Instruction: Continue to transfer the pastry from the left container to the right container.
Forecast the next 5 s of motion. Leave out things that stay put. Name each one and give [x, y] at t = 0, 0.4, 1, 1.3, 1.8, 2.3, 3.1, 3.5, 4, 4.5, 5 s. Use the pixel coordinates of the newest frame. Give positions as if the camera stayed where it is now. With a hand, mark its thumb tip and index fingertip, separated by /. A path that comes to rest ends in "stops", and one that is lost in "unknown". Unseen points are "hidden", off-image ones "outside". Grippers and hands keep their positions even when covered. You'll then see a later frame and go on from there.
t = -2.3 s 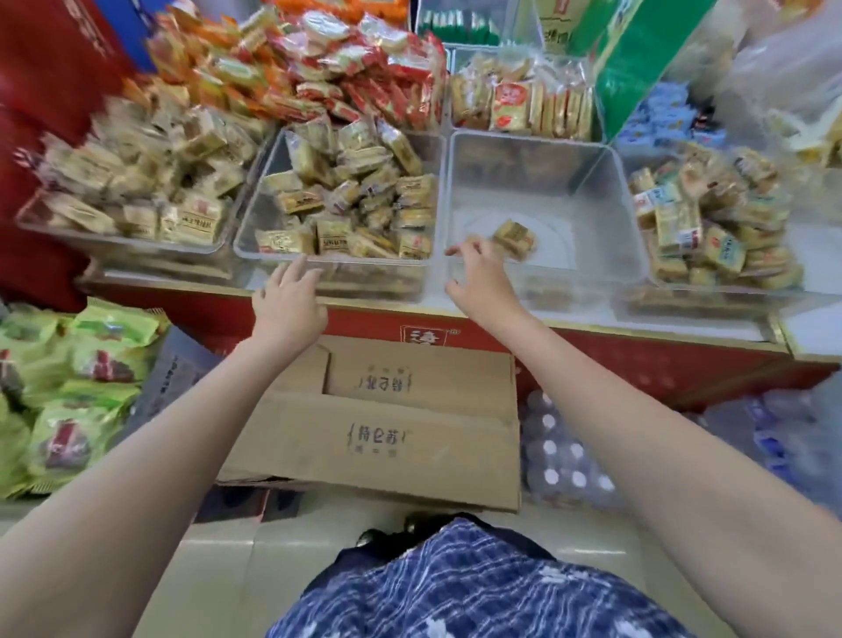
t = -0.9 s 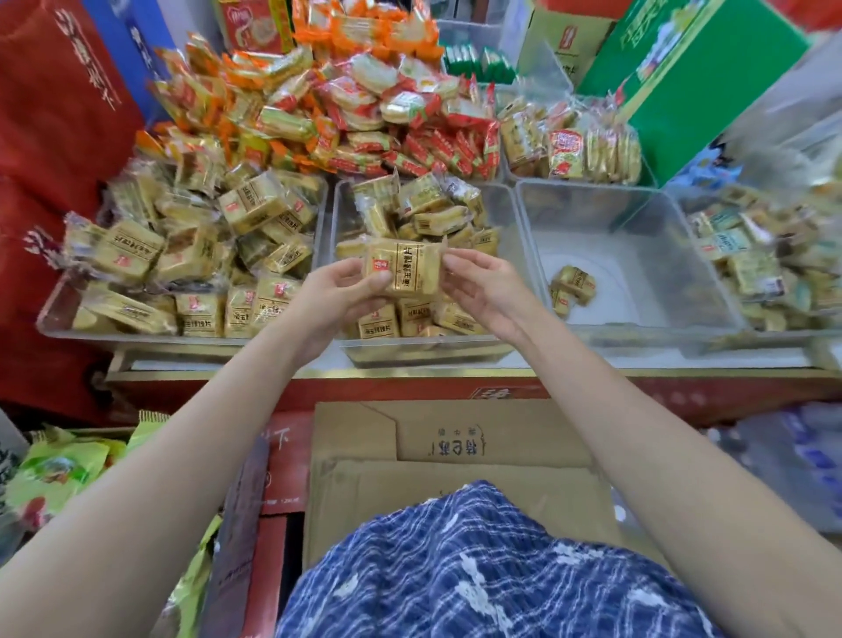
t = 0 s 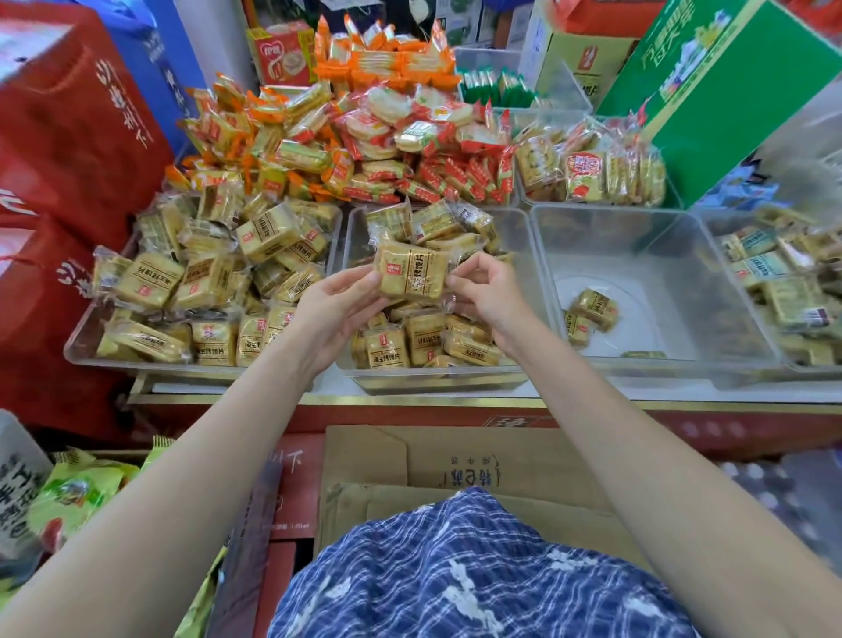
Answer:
yellow wrapped pastry: [412, 271] [416, 269] [424, 299] [436, 297] [584, 240] [578, 321] hidden hidden hidden hidden hidden
yellow wrapped pastry: [472, 350] [472, 350] [472, 350] [472, 350] [472, 350] [472, 350] [447, 332] [442, 273] [415, 267] [409, 249] [433, 263]
yellow wrapped pastry: hidden hidden hidden hidden [515, 339] [515, 339] [498, 306] [483, 272] [493, 247] [486, 240] [473, 242]
left hand: [378, 276]/[382, 271] [375, 275]/[372, 278] [389, 295]/[389, 285] [404, 281]/[406, 273] [441, 278]/[442, 269] [464, 357]/[464, 332] [422, 331]/[419, 331] [451, 300]/[442, 298] [408, 270]/[404, 257] [408, 277]/[395, 225] [428, 279]/[426, 253]
right hand: [448, 282]/[454, 279] [453, 284]/[458, 273] [460, 293]/[450, 291] [469, 278]/[460, 277] [607, 272]/[596, 266] [588, 286]/[572, 285] [487, 320]/[506, 307] [488, 277]/[491, 262] [484, 262]/[507, 230] [488, 256]/[516, 224] [475, 267]/[480, 237]

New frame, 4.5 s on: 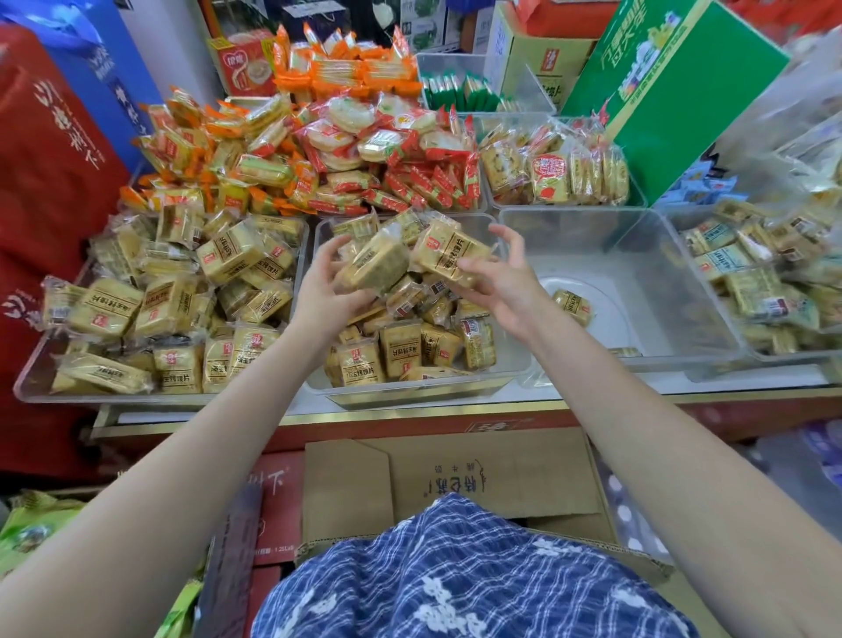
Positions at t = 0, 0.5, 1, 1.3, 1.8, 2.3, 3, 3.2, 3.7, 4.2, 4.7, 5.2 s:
yellow wrapped pastry: [374, 263] [399, 276] [382, 266] [402, 254] [447, 236] [510, 229] [549, 304] hidden hidden hidden hidden hidden
yellow wrapped pastry: [451, 250] [437, 253] [439, 266] [442, 277] [452, 264] [534, 245] [562, 296] hidden hidden hidden hidden hidden
yellow wrapped pastry: hidden hidden hidden hidden hidden hidden hidden hidden [421, 260] [464, 273] [430, 271] [430, 279]
left hand: [374, 291]/[358, 239] [395, 293]/[391, 266] [391, 288]/[376, 244] [392, 285]/[404, 239] [381, 273]/[384, 245] [374, 290]/[392, 271] [421, 303]/[435, 290] [413, 291]/[411, 272] [349, 297]/[350, 276] [429, 276]/[433, 263] [397, 283]/[397, 277] [393, 296]/[392, 297]
right hand: [454, 266]/[481, 231] [441, 277]/[444, 247] [437, 297]/[439, 264] [446, 286]/[439, 257] [445, 288]/[469, 252] [510, 259]/[524, 236] [567, 322]/[564, 289] [558, 282]/[557, 265] [420, 283]/[417, 258] [486, 239]/[469, 262] [462, 265]/[456, 261] [478, 278]/[479, 275]

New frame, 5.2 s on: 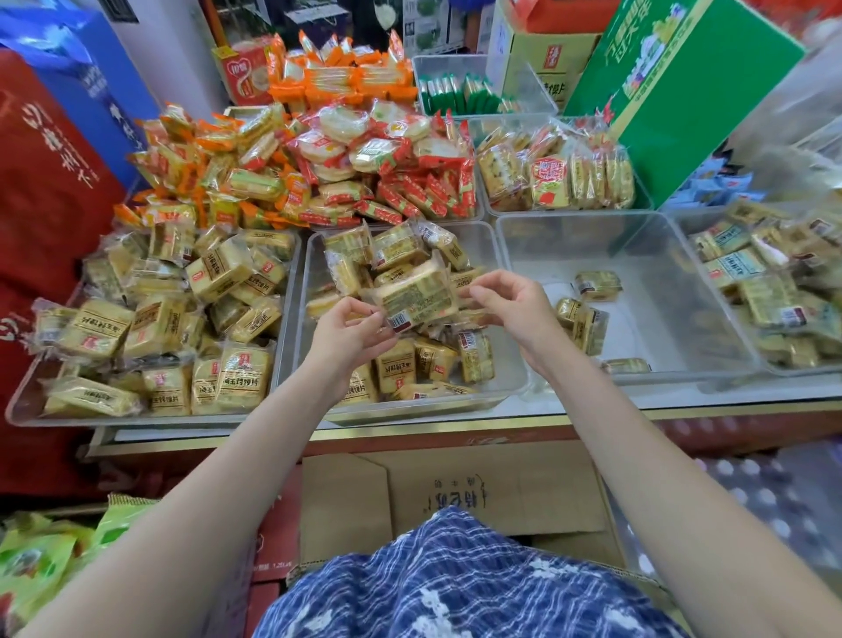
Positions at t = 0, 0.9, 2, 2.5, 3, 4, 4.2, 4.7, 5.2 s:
yellow wrapped pastry: [417, 296] [421, 302] [430, 281] [425, 290] [578, 270] [568, 311] stops
yellow wrapped pastry: hidden hidden hidden hidden [441, 294] [435, 293] [434, 302] [415, 289] [424, 284]
left hand: [379, 314]/[378, 316] [384, 321]/[384, 319] [400, 302]/[403, 291] [396, 303]/[404, 309] [394, 316]/[411, 305] [364, 318]/[369, 302] [408, 295]/[413, 289] [377, 303]/[386, 309] [383, 300]/[387, 305]
right hand: [468, 294]/[468, 291] [445, 295]/[453, 279] [460, 284]/[472, 276] [449, 313]/[448, 268] [572, 286]/[604, 273] [434, 315]/[448, 259] [444, 314]/[432, 281] [447, 290]/[450, 288] [460, 288]/[463, 283]

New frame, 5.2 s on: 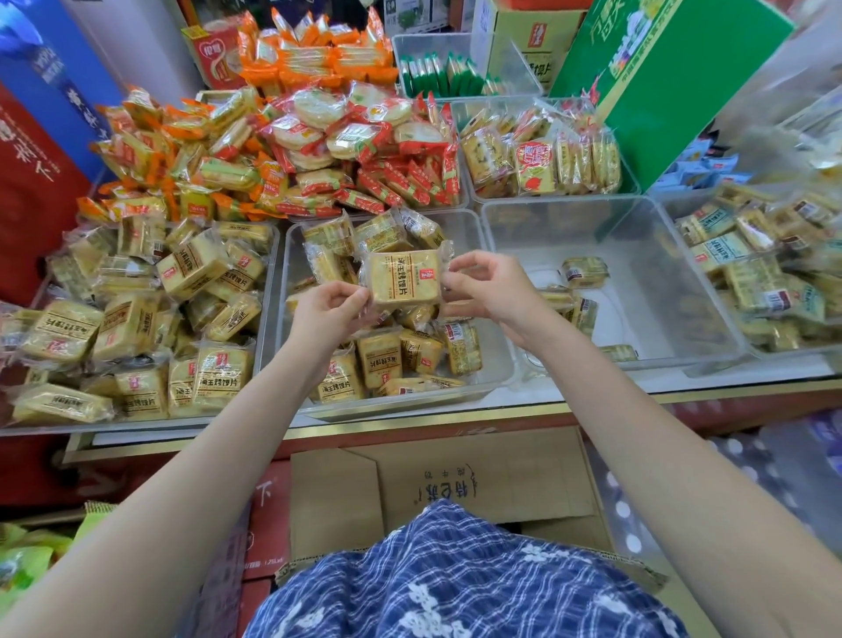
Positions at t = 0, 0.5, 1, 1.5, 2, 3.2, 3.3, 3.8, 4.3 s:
yellow wrapped pastry: [405, 278] [419, 283] [424, 285] [544, 229] hidden [536, 290] [536, 290] [536, 290] hidden
yellow wrapped pastry: [382, 233] [382, 233] [382, 233] [382, 233] [382, 233] [415, 287] [412, 271] [322, 298] [343, 270]
yellow wrapped pastry: [380, 359] [380, 359] [380, 359] [380, 359] [380, 359] [380, 359] [380, 359] [387, 353] [427, 239]
left hand: [365, 294]/[368, 300] [381, 275]/[378, 269] [379, 283]/[381, 286] [384, 293]/[398, 284] [357, 319]/[367, 306] [364, 314]/[369, 283] [384, 306]/[381, 271] [312, 305]/[297, 301] [342, 292]/[327, 269]
right hand: [443, 280]/[446, 275] [458, 295]/[454, 248] [459, 285]/[457, 258] [590, 220]/[593, 195] [498, 251]/[490, 245] [423, 287]/[421, 260] [417, 273]/[427, 234] [393, 365]/[385, 323] [441, 247]/[453, 220]

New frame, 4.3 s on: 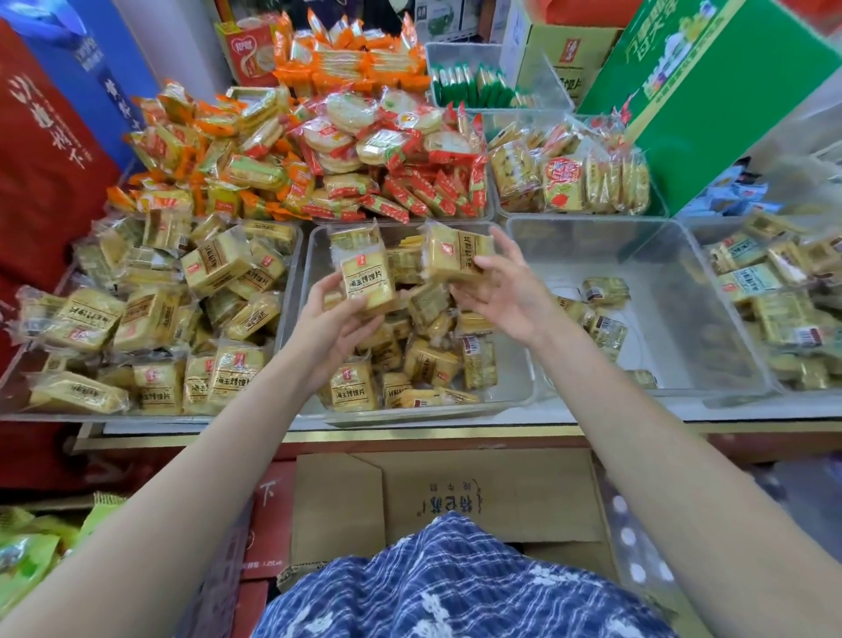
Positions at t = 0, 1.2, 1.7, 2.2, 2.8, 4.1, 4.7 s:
yellow wrapped pastry: [367, 278] [394, 293] [407, 301] [394, 312] [396, 302] [418, 311] [430, 301]
yellow wrapped pastry: [457, 253] [460, 272] [468, 291] [469, 284] [465, 296] [496, 290] [475, 309]
left hand: [366, 300]/[352, 276] [394, 333]/[392, 283] [400, 323]/[384, 298] [389, 321]/[397, 291] [393, 318]/[388, 288] [403, 319]/[398, 293] [448, 305]/[437, 291]
right hand: [469, 261]/[482, 234] [457, 288]/[485, 255] [476, 290]/[494, 292] [478, 294]/[490, 266] [471, 319]/[468, 290] [509, 304]/[526, 284] [481, 290]/[488, 288]

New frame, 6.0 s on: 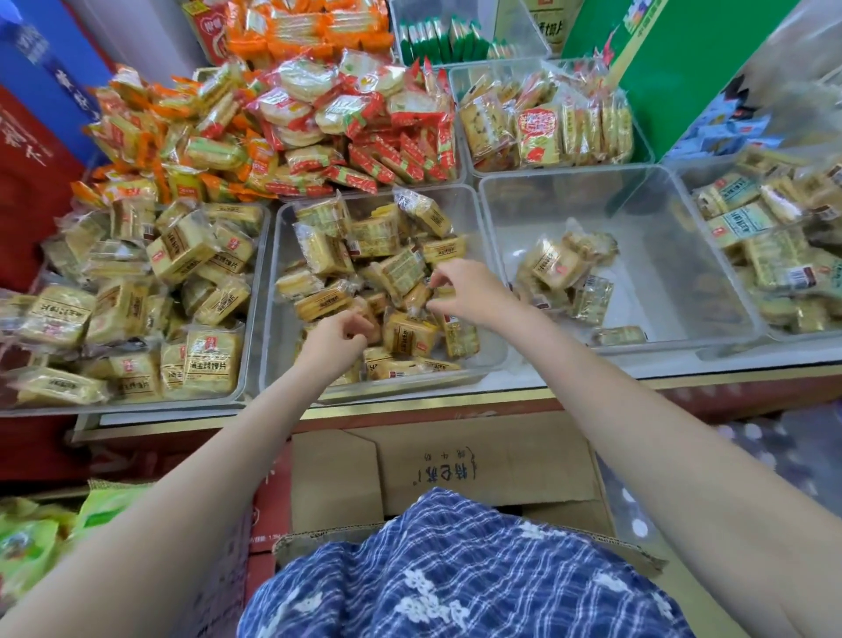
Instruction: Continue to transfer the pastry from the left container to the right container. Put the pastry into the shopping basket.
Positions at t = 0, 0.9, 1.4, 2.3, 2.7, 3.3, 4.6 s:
yellow wrapped pastry: hidden [450, 332] [819, 367] outside hidden hidden hidden
left hand: [360, 335]/[375, 328] [411, 336]/[417, 322] [638, 386]/[664, 375] outside outside [440, 384]/[432, 356] [346, 360]/[335, 345]
right hand: [428, 299]/[431, 290] [464, 331]/[475, 283] [810, 387]/outside outside outside [580, 358]/[559, 346] [392, 346]/[405, 334]

